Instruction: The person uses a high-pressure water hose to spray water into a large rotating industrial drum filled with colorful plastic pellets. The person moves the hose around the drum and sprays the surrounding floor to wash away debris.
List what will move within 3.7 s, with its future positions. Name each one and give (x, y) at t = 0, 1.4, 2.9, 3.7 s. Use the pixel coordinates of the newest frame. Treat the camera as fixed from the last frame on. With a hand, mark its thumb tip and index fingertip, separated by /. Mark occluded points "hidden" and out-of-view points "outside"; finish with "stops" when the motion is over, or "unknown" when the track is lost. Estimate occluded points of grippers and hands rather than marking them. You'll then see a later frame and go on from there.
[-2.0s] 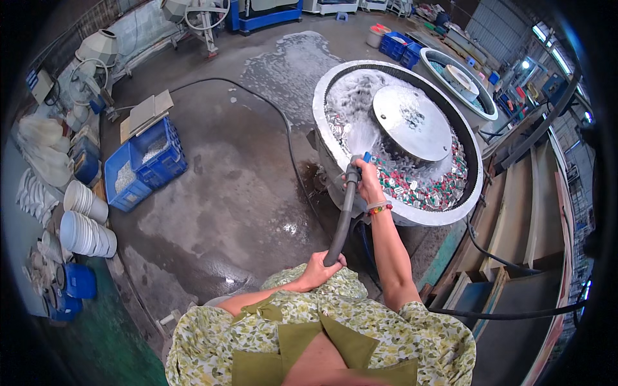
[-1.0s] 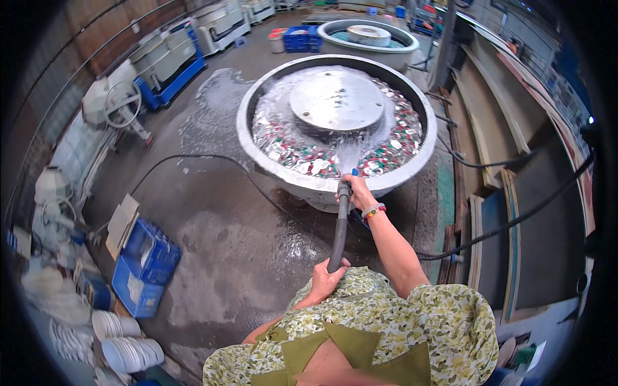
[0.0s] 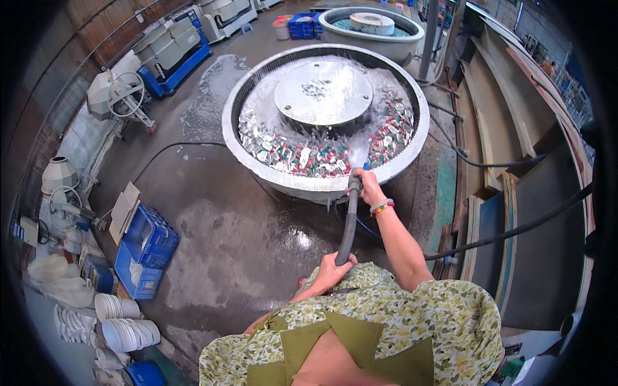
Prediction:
dark water hose with grey nozzle and blue valve: (351, 218) (390, 192) (225, 190) (251, 214)
left hand: (353, 263)/(353, 263) (400, 247)/(401, 244) (223, 251)/(221, 233) (233, 257)/(233, 245)
right hand: (354, 172)/(352, 174) (381, 137)/(377, 135) (222, 131)/(225, 134) (262, 159)/(265, 161)

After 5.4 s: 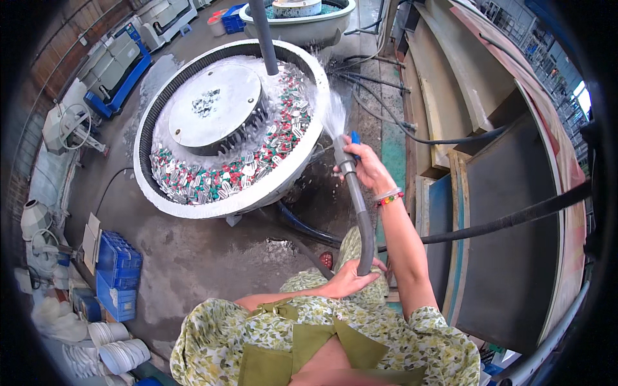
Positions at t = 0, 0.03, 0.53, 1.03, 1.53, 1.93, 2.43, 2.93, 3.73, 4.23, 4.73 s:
dark water hose with grey nozzle and blue valve: (361, 210) (361, 205) (374, 155) (358, 110) (357, 140) (317, 241) (194, 295) (136, 275) (111, 268) (128, 246) (125, 216)
left hand: (379, 275)/(383, 267) (380, 270)/(384, 262) (390, 183)/(387, 178) (375, 123)/(370, 122) (370, 157)/(365, 155) (329, 261)/(319, 257) (217, 312)/(195, 304) (150, 287)/(144, 281) (118, 280)/(117, 281) (107, 261)/(106, 257) (104, 230)/(108, 221)
right hand: (346, 149)/(340, 143) (348, 144)/(342, 136) (389, 132)/(387, 142) (424, 212)/(420, 216) (408, 193)/(405, 195) (386, 204)/(383, 205) (342, 225)/(340, 227) (283, 232)/(282, 233) (231, 275)/(234, 276) (211, 253)/(214, 255) (174, 248)/(177, 250)

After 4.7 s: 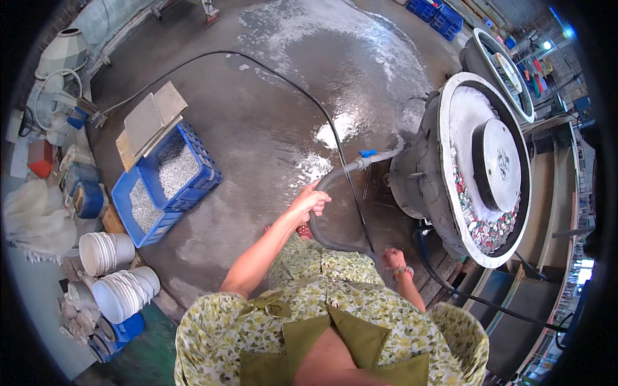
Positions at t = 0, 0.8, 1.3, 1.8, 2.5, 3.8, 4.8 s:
dark water hose with grey nozzle and blue valve: (332, 175) (264, 133) (265, 120) (291, 122) (298, 130) (308, 130) (307, 134)
left hand: (328, 201)/(327, 180) (258, 145)/(248, 147) (263, 135)/(266, 122) (292, 144)/(297, 131) (302, 153)/(303, 138) (301, 153)/(308, 145) (311, 163)/(317, 153)
right hand: (385, 252)/(382, 254) (338, 256)/(336, 252) (328, 259)/(325, 255) (337, 261)/(335, 255) (341, 267)/(339, 261) (333, 269)/(330, 261) (332, 273)/(331, 266)

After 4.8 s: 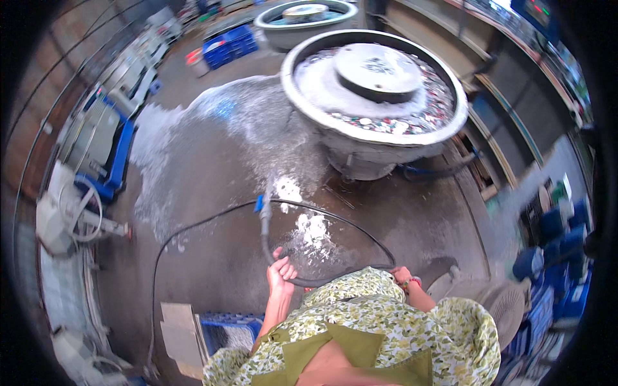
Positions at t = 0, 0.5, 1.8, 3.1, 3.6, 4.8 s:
dark water hose with grey nozzle and blue valve: (266, 241) (271, 235) (286, 241) (288, 245) (291, 243) (211, 220)
left hand: (285, 258)/(281, 248) (297, 254)/(292, 246) (318, 256)/(312, 248) (322, 262)/(317, 255) (326, 269)/(321, 260) (217, 228)/(211, 223)
right hand: (395, 274)/(389, 272) (395, 283)/(392, 280) (413, 274)/(407, 271) (409, 276)/(406, 273) (410, 274)/(408, 273) (379, 254)/(372, 252)

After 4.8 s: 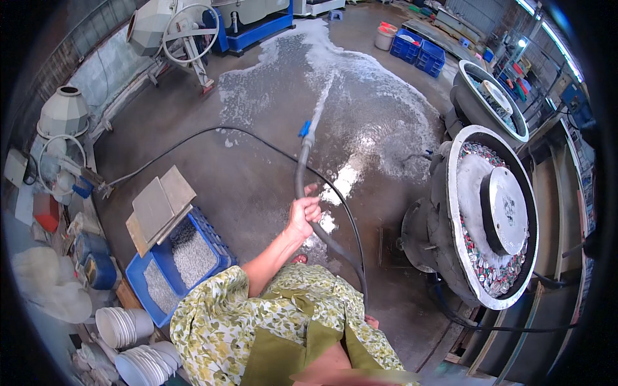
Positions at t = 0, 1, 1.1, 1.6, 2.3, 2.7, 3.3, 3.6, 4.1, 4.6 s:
dark water hose with grey nozzle and blue valve: (300, 171) (284, 171) (298, 171) (345, 190) (344, 191) (335, 186) (331, 144) (313, 120) (319, 136) (354, 190)
left hand: (316, 199)/(315, 187) (290, 185)/(290, 179) (305, 188)/(306, 181) (351, 215)/(355, 207) (353, 225)/(356, 216) (348, 221)/(351, 210) (348, 171)/(348, 160) (337, 150)/(336, 138) (340, 167)/(340, 158) (366, 220)/(367, 212)
right hand: (365, 321)/(363, 315) (358, 299)/(355, 292) (359, 298)/(356, 291) (348, 336)/(345, 330) (368, 325)/(366, 317) (364, 331)/(361, 324) (367, 319)/(364, 312) (366, 320)/(363, 314) (361, 331)/(359, 323) (353, 344)/(352, 337)

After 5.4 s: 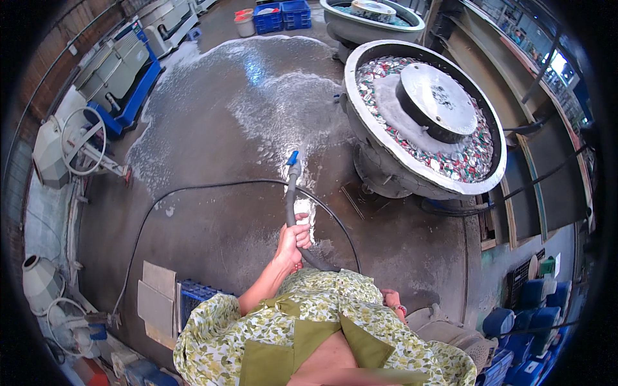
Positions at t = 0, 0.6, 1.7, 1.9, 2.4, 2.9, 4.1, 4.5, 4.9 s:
dark water hose with grey nozzle and blue valve: (291, 199) (292, 210) (271, 191) (264, 210) (265, 193) (269, 183) (339, 202) (357, 201) (398, 221)
left hand: (307, 225)/(306, 215) (316, 240)/(314, 228) (295, 215)/(291, 207) (277, 227)/(275, 220) (257, 220)/(259, 212) (252, 209)/(256, 201) (327, 272)/(333, 258) (373, 272)/(375, 259) (391, 297)/(395, 284)
right hand: (385, 295)/(380, 290) (391, 300)/(387, 293) (392, 284)/(385, 281) (383, 284)/(377, 280) (362, 280)/(357, 275) (364, 283)/(360, 278) (362, 326)/(360, 319) (373, 336)/(370, 330) (377, 332)/(373, 326)

